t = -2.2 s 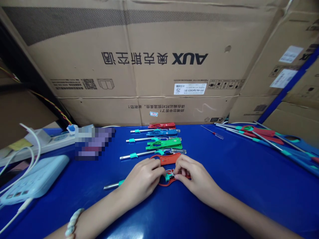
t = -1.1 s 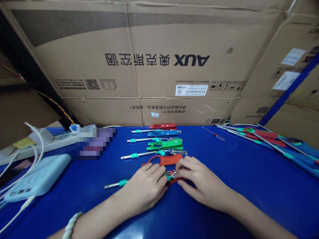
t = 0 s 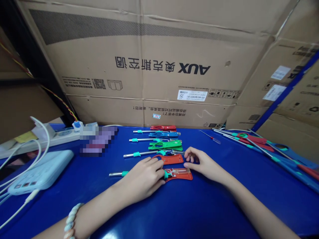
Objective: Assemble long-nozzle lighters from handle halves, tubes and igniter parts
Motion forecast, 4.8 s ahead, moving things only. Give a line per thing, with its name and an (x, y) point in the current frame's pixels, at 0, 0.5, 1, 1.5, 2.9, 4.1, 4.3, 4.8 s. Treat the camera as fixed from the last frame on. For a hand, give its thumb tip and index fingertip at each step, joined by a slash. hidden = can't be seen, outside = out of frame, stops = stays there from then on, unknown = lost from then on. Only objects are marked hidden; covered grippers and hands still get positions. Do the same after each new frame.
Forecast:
red handle cover half: (170, 159) (168, 160) (168, 160) (168, 160) (172, 161) (173, 174) stops
left hand: (163, 179)/(161, 179) (154, 159)/(159, 160) (150, 160)/(153, 163) (153, 161)/(156, 160) (158, 166)/(160, 165) (152, 175)/(157, 173) (152, 174)/(155, 175) (155, 178)/(157, 175)
right hand: (184, 164)/(185, 160) (187, 157)/(185, 159) (185, 158)/(181, 159) (185, 160)/(186, 160) (183, 163)/(177, 158) (185, 177)/(178, 170) (184, 177)/(179, 171) (182, 182)/(179, 173)

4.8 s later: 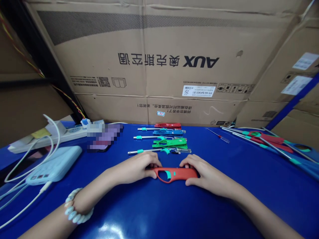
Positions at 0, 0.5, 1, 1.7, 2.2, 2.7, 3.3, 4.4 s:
red lighter body with metal tube: (172, 176) (172, 170) (171, 167) (175, 153) (171, 163) (170, 168) (171, 163) (164, 171)
red handle cover half: (177, 173) (177, 167) (174, 167) (181, 155) (175, 163) (174, 168) (177, 163) (177, 170)
teal nozzle collar: hidden hidden (134, 160) (150, 145) (162, 161) (164, 167) hidden hidden
left hand: (159, 176)/(160, 173) (159, 170)/(161, 169) (166, 165)/(169, 165) (150, 148)/(151, 144) (164, 163)/(158, 165) (164, 166)/(159, 170) (160, 164)/(158, 164) (169, 177)/(182, 172)
right hand: (187, 181)/(183, 172) (187, 168)/(184, 167) (178, 172)/(178, 166) (188, 160)/(189, 158) (184, 168)/(182, 163) (182, 171)/(179, 167) (190, 155)/(186, 154) (192, 160)/(188, 161)

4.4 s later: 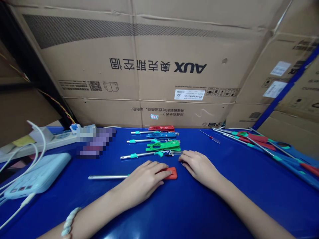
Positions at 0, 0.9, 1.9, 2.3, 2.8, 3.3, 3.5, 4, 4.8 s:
right hand: (185, 162)/(181, 163) (184, 159)/(181, 164) (175, 170)/(171, 174) (177, 170)/(173, 175) (176, 170)/(174, 178) (178, 173)/(172, 179) (179, 171)/(172, 176) (179, 172)/(172, 177) (179, 176)/(171, 177)

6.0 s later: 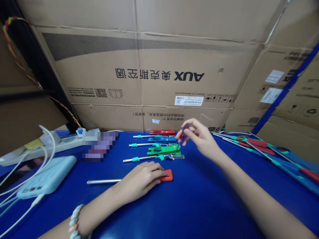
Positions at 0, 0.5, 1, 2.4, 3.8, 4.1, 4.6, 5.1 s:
small red-handled screwdriver: (183, 134) (175, 152) (172, 155) (175, 156) stops
left hand: (160, 179)/(168, 177) (160, 179)/(168, 176) (161, 181)/(169, 178) (163, 185)/(173, 180) stops
right hand: (184, 129)/(185, 129) (176, 149)/(173, 150) (172, 157)/(170, 151) (177, 155)/(168, 151) (176, 157)/(172, 157) (174, 158)/(176, 159) (175, 158)/(169, 155) (177, 158)/(168, 157)

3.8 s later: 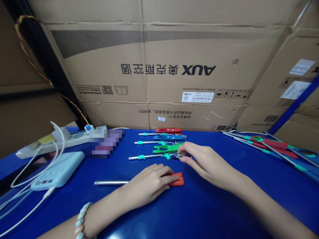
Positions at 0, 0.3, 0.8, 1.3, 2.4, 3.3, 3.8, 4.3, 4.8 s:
red handle cover half: (176, 180) (176, 179) (176, 180) (176, 180) (176, 180) (177, 180) (177, 180) (176, 181) (168, 177)
left hand: (170, 186)/(180, 180) (169, 186)/(180, 180) (170, 186)/(180, 179) (170, 186)/(180, 180) (170, 186)/(180, 180) (170, 185)/(180, 181) (169, 185)/(179, 181) (169, 184)/(178, 180) (165, 168)/(171, 162)
right hand: (184, 157)/(180, 157) (182, 158)/(184, 159) (183, 158)/(177, 154) (186, 158)/(176, 156) (184, 157)/(174, 153) (180, 163)/(185, 163) (175, 161)/(188, 162) (173, 155)/(189, 159) (181, 156)/(177, 164)

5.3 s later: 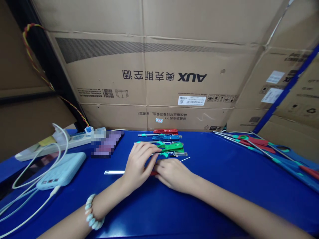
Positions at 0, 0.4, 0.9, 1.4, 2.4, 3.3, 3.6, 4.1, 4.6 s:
red lighter body with metal tube: (154, 173) (211, 149) (225, 150) (229, 151) stops
red handle cover half: (156, 173) (222, 162) (236, 161) (238, 154) stops
teal nozzle collar: hidden (205, 142) (218, 144) stops
small red-handled screwdriver: (182, 161) (240, 154) (248, 151) (230, 147) (199, 140) stops
metal tube with teal igniter: (160, 155) (160, 155) (160, 155) (160, 155) (154, 154) (155, 166) (153, 172) (160, 172) (160, 172)
green handle half: (169, 151) (169, 151) (169, 151) (169, 151) (169, 151) (169, 151) (169, 151) (175, 147) (176, 147)
green handle half: (169, 147) (169, 147) (169, 147) (169, 147) (170, 145) (174, 140) (175, 139) (176, 139) (177, 139)
left hand: (157, 155)/(161, 153) (156, 158)/(163, 158) (157, 155)/(161, 157) (156, 154)/(161, 156) (148, 156)/(151, 154) (147, 164)/(152, 166) (144, 170)/(150, 171) (162, 160)/(174, 151) (169, 159)/(179, 149)
right hand: (156, 175)/(156, 172) (211, 149)/(212, 152) (222, 146)/(224, 148) (194, 134)/(192, 135) (181, 148)/(176, 140) (185, 145)/(181, 140) stops

